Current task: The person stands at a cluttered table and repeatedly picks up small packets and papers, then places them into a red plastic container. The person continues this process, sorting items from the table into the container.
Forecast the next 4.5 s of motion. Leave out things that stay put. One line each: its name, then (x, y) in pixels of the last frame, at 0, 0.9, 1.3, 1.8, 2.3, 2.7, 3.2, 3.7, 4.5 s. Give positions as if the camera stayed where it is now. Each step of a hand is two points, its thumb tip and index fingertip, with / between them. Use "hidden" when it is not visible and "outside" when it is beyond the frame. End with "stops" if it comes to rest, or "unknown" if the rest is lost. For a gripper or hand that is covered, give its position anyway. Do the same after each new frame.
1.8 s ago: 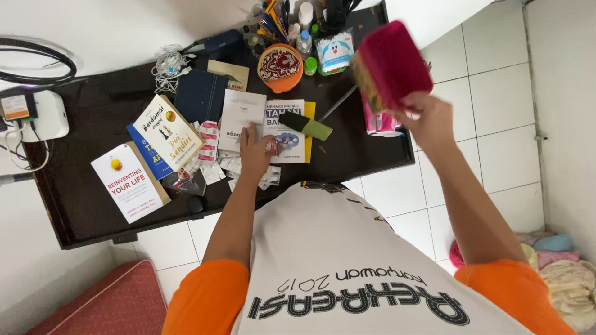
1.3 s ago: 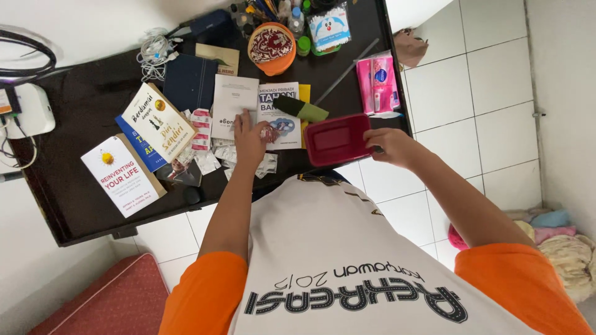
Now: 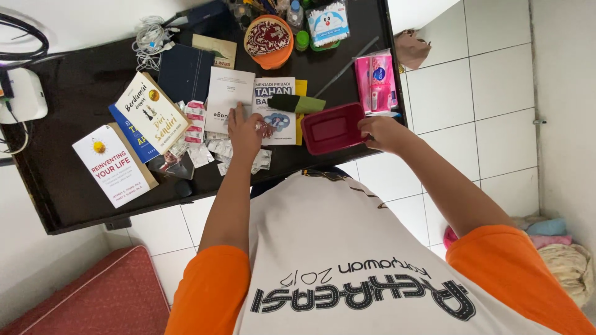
red plastic container: (333, 128) (323, 122) stops
pink and white blister strip: (264, 128) (257, 125) (257, 122) (278, 113) (322, 105) (324, 113) (324, 118) (317, 114) (311, 114)
left hand: (263, 129)/(260, 122) (252, 121)/(256, 119) (249, 121)/(255, 119) (267, 98)/(271, 98) (318, 101)/(324, 91) (309, 114)/(307, 105) (309, 123)/(309, 124) (303, 129)/(308, 122) (300, 140)/(305, 138)
right hand: (366, 142)/(364, 138) (355, 138)/(353, 133) (352, 137)/(350, 132) (342, 138)/(344, 126) (334, 103)/(330, 90) (343, 109)/(340, 94) (338, 119)/(334, 123) (333, 117)/(329, 119) (334, 117)/(330, 117)

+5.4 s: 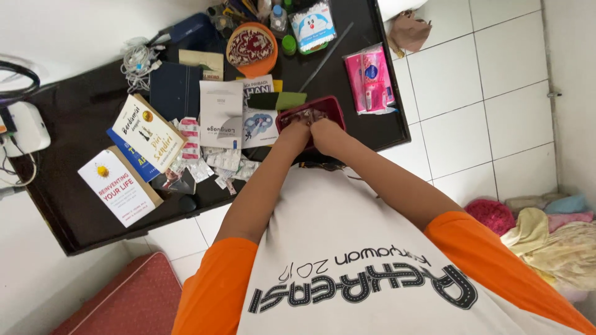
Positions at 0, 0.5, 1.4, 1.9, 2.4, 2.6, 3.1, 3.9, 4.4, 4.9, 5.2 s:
pink and white blister strip: (305, 117) (309, 118) (302, 117) (305, 118) (301, 124) (297, 123) (327, 113) (327, 113) hidden hidden hidden
red medicine strip: hidden hidden hidden hidden hidden hidden hidden (275, 122) (317, 116) stops
left hand: (307, 132)/(310, 126) (298, 143)/(302, 139) (301, 135)/(303, 136) (300, 133)/(304, 129) (247, 155)/(234, 151) (245, 167)/(232, 157) (246, 159)/(246, 159) (245, 130)/(250, 130) (304, 130)/(298, 113) (303, 132)/(306, 120) (306, 133)/(308, 130)
right hand: (321, 135)/(324, 139) (316, 133)/(319, 134) (312, 123)/(317, 126) (316, 120)/(315, 123) (311, 130)/(308, 123) (309, 129)/(303, 121) (312, 128)/(308, 122) (298, 129)/(302, 107) (335, 116)/(343, 86) (336, 119)/(335, 117) (343, 121)/(337, 120)

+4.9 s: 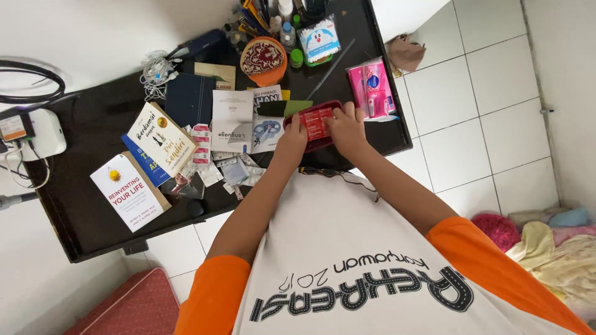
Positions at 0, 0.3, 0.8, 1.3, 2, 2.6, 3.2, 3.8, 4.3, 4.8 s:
red medicine strip: (317, 123) (315, 125) (314, 124) (313, 124) (315, 124) (315, 123) (309, 130) (306, 130) (306, 130) hidden
green, blue and white medicine packet: (234, 171) (234, 171) (234, 171) (234, 171) (234, 171) (234, 171) (234, 171) (239, 165) (239, 159) (303, 128)
left hand: (298, 138)/(300, 127) (300, 140)/(302, 137) (302, 144)/(305, 140) (302, 145)/(305, 142) (305, 139)/(307, 138) (303, 141)/(305, 142) (261, 137)/(259, 136) (242, 167)/(237, 162) (228, 157)/(232, 151) (302, 133)/(292, 109)
right hand: (330, 126)/(329, 124) (336, 128)/(331, 128) (336, 129)/(333, 131) (334, 131)/(332, 128) (330, 140)/(334, 145) (319, 139)/(327, 143) (317, 121)/(325, 130) (313, 122)/(308, 122) (312, 128)/(306, 122) (316, 123)/(321, 105)

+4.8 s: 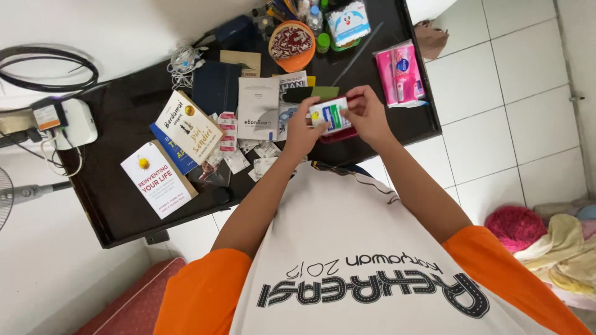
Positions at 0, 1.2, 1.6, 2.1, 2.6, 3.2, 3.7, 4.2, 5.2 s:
silver blister strip: (264, 167) (264, 167) (264, 167) (264, 167) (264, 167) (290, 138) (354, 104) (352, 120) (355, 114)
left hand: (328, 121)/(318, 96) (325, 135)/(328, 134) (325, 139)/(328, 140) (326, 136)/(329, 140) (295, 154)/(290, 143) (283, 148)/(280, 159) (336, 122)/(330, 99) (329, 131)/(328, 125) (328, 122)/(333, 129)
right hand: (343, 111)/(349, 93) (348, 117)/(342, 116) (350, 124)/(346, 121) (345, 131)/(351, 134) (347, 114)/(348, 115) (341, 109)/(335, 103) (370, 96)/(368, 99) (365, 110)/(367, 114) (368, 119)/(365, 121)

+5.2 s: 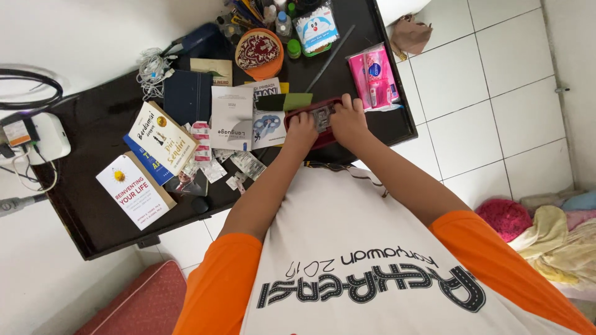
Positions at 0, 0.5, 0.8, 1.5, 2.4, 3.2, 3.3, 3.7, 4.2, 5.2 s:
silver blister strip: (321, 118) (318, 118) (320, 116) (315, 116) (311, 127) (321, 120) (321, 120) (321, 120) hidden hidden
silver blister strip: (248, 164) (248, 164) (248, 164) (248, 164) (248, 164) (245, 172) (243, 167) (238, 148) (300, 136) (308, 130)
left hand: (301, 126)/(307, 132) (309, 131)/(312, 129) (307, 133)/(310, 130) (309, 136)/(310, 123) (270, 143)/(261, 145) (262, 151)/(237, 147) (267, 145)/(240, 142) (264, 125)/(249, 122) (293, 140)/(299, 127) (295, 139)/(300, 141)
right hand: (339, 122)/(338, 124) (329, 122)/(330, 121) (334, 130)/(336, 132) (325, 129)/(333, 131) (330, 116)/(327, 116) (303, 129)/(301, 123) (288, 142)/(286, 128) (288, 142)/(291, 121) (336, 120)/(334, 119) (338, 122)/(335, 122)

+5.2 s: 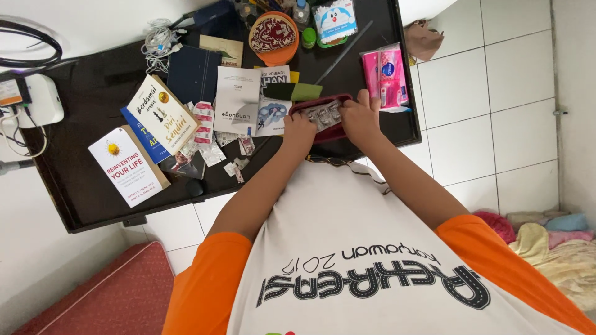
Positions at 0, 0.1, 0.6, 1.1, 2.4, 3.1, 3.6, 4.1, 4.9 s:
left hand: (301, 128)/(306, 131) (299, 132)/(305, 132) (310, 129)/(315, 121) (310, 128)/(319, 108) (313, 126)/(316, 131) (313, 126)/(315, 131) (310, 128)/(314, 136) (311, 125)/(316, 130) (260, 145)/(248, 150)
right hand: (346, 116)/(343, 116) (345, 115)/(342, 116) (343, 117)/(338, 115) (347, 114)/(340, 105) (342, 125)/(345, 120) (326, 131)/(335, 118) (321, 130)/(337, 135) (329, 121)/(338, 128) (275, 131)/(276, 129)

